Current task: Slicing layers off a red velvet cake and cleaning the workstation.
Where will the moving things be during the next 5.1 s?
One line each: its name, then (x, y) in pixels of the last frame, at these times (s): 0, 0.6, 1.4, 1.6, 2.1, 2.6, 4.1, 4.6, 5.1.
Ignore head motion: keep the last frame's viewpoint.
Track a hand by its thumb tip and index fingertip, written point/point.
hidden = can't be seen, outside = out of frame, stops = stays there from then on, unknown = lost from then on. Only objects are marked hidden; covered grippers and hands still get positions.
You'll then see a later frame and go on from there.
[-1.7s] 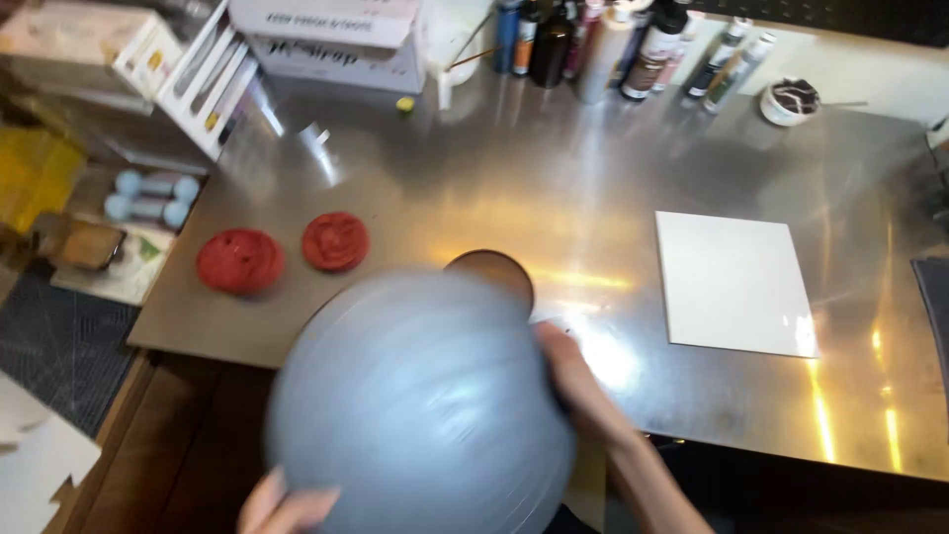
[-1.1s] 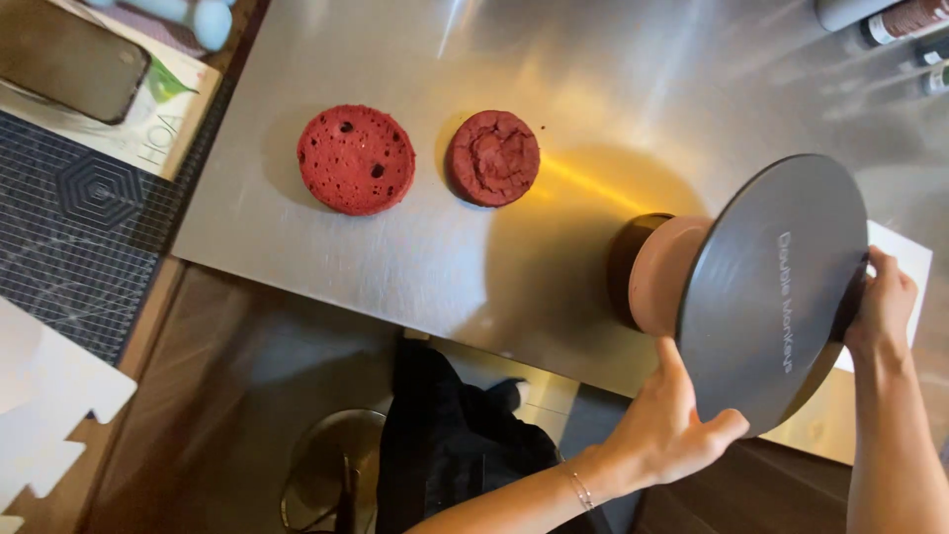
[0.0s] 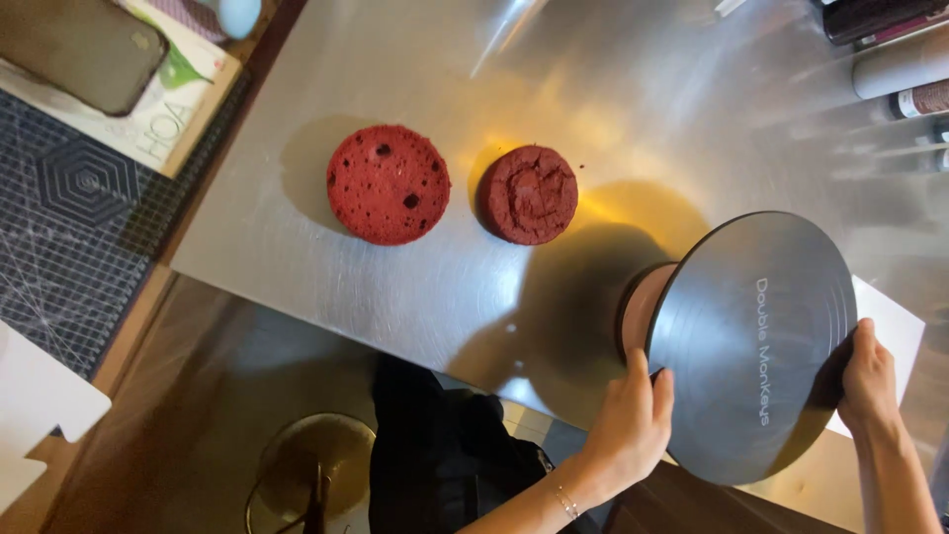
dark round cake turntable: (749, 347) (722, 375) stops
white square cake board: (884, 338) (861, 364) (897, 364) (744, 328) (756, 329) stops
left hand: (680, 379)/(650, 370) (720, 337)/(696, 292) (815, 445)/(804, 415) (637, 405)/(619, 380) (635, 424)/(618, 414) (821, 408)/(831, 392) unknown
right hand: (866, 325)/(830, 335) (854, 405)/(820, 397) (892, 468)/(868, 441) (801, 423)/(789, 412) (755, 401)/(762, 398) (858, 202)/(860, 205) outside outside outside

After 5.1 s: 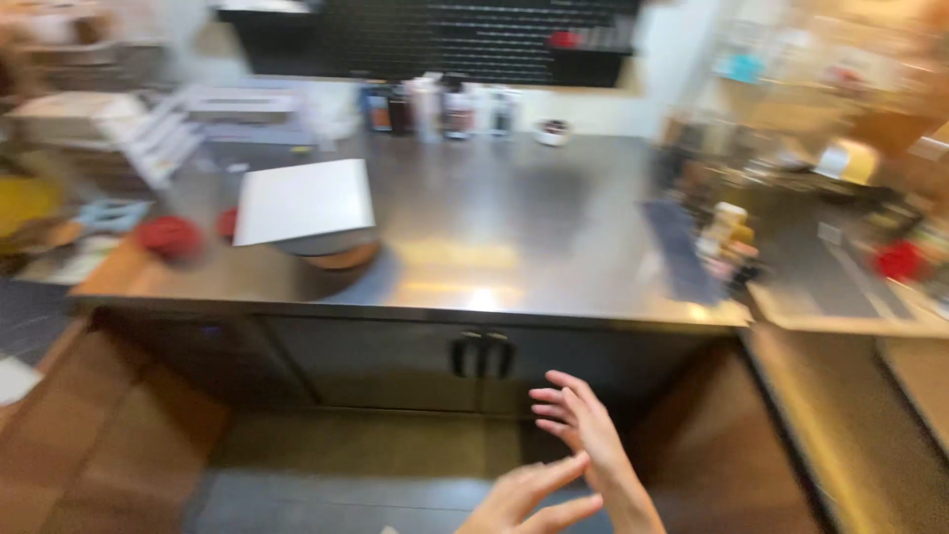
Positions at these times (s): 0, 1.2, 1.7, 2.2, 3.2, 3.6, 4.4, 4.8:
dark round cake turntable: (335, 249) (335, 168) (388, 171) (360, 146) stops
white square cake board: (305, 202) (339, 199) (392, 211) (377, 191) stops
left hand: (536, 497)/(549, 462) (297, 205)/(293, 207) (329, 183)/(332, 191) (139, 247)/(137, 237) (412, 420)/(440, 420) (654, 466)/(668, 469) (647, 324)/(634, 286) (705, 194)/(688, 173)

